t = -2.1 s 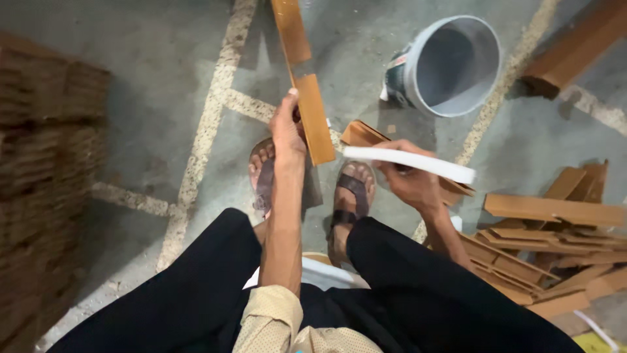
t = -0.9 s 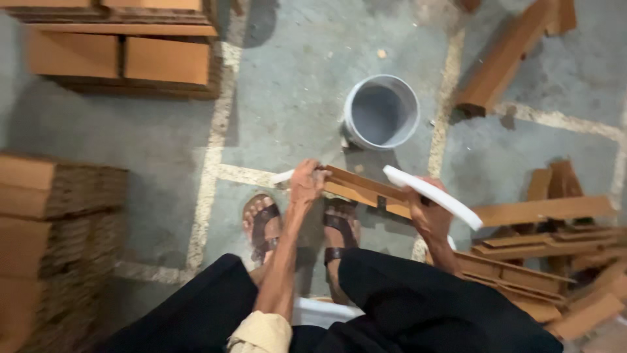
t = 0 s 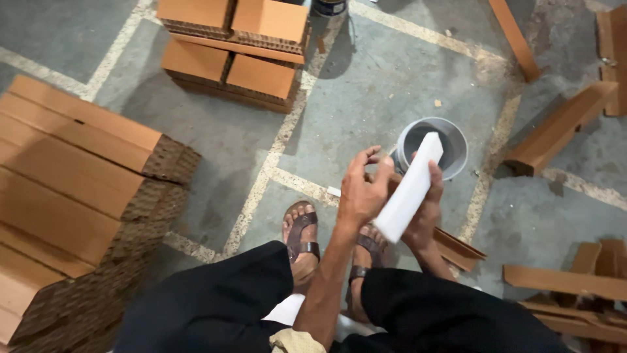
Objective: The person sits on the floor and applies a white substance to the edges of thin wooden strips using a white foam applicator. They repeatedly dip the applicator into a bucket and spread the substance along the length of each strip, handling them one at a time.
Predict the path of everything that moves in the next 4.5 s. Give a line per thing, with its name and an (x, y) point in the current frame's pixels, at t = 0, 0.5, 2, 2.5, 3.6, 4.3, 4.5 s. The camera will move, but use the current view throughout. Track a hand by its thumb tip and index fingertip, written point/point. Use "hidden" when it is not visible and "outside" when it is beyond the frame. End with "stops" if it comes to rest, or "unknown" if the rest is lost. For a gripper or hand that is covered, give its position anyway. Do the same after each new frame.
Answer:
white foam applicator: (410, 188) (471, 156) hidden (407, 135) (475, 125) (443, 147) (461, 141)
brown notched angle strip: (394, 184) (417, 171) hidden (381, 58) (349, 166) (326, 200) (347, 220)
left hand: (383, 162)/(378, 148) (405, 199)/(408, 173) (367, 160)/(364, 145) (359, 171)/(359, 149) (309, 165)/(323, 122) (314, 179)/(343, 173) (333, 197)/(373, 199)
right hand: (379, 212)/(433, 168) (425, 185)/(462, 135) (268, 166)/(304, 105) (371, 164)/(430, 120) (472, 140)/(479, 143) (444, 156)/(452, 155) (455, 150)/(459, 146)

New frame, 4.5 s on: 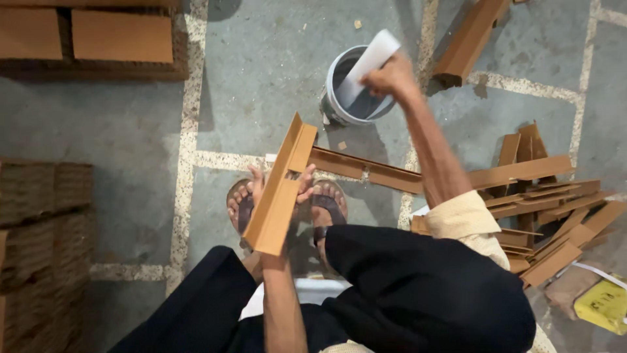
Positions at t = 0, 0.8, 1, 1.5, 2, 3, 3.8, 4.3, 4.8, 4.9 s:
white foam applicator: (366, 67) (402, 87) (404, 90) (374, 117) (415, 46) (356, 133) (379, 73) (383, 62) (409, 28) (400, 56)
brown notched angle strip: (281, 183) (320, 166) (322, 163) (333, 168) (341, 163) (316, 168) (320, 166) (330, 164) stops
left hand: (251, 172)/(294, 160) (328, 203)/(329, 170) (324, 209)/(331, 174) (332, 211)/(337, 168) (332, 213)/(338, 166) (319, 213)/(303, 156) (316, 216)/(332, 184) (320, 219)/(341, 187) stops
right hand: (363, 79)/(367, 73) (402, 91)/(400, 96) (406, 91)/(405, 95) (355, 120)/(355, 104) (385, 46)/(398, 35) (338, 151)/(329, 140) (348, 91)/(349, 75) (355, 53)/(360, 44) (365, 52)/(368, 50) (358, 67)/(363, 55)

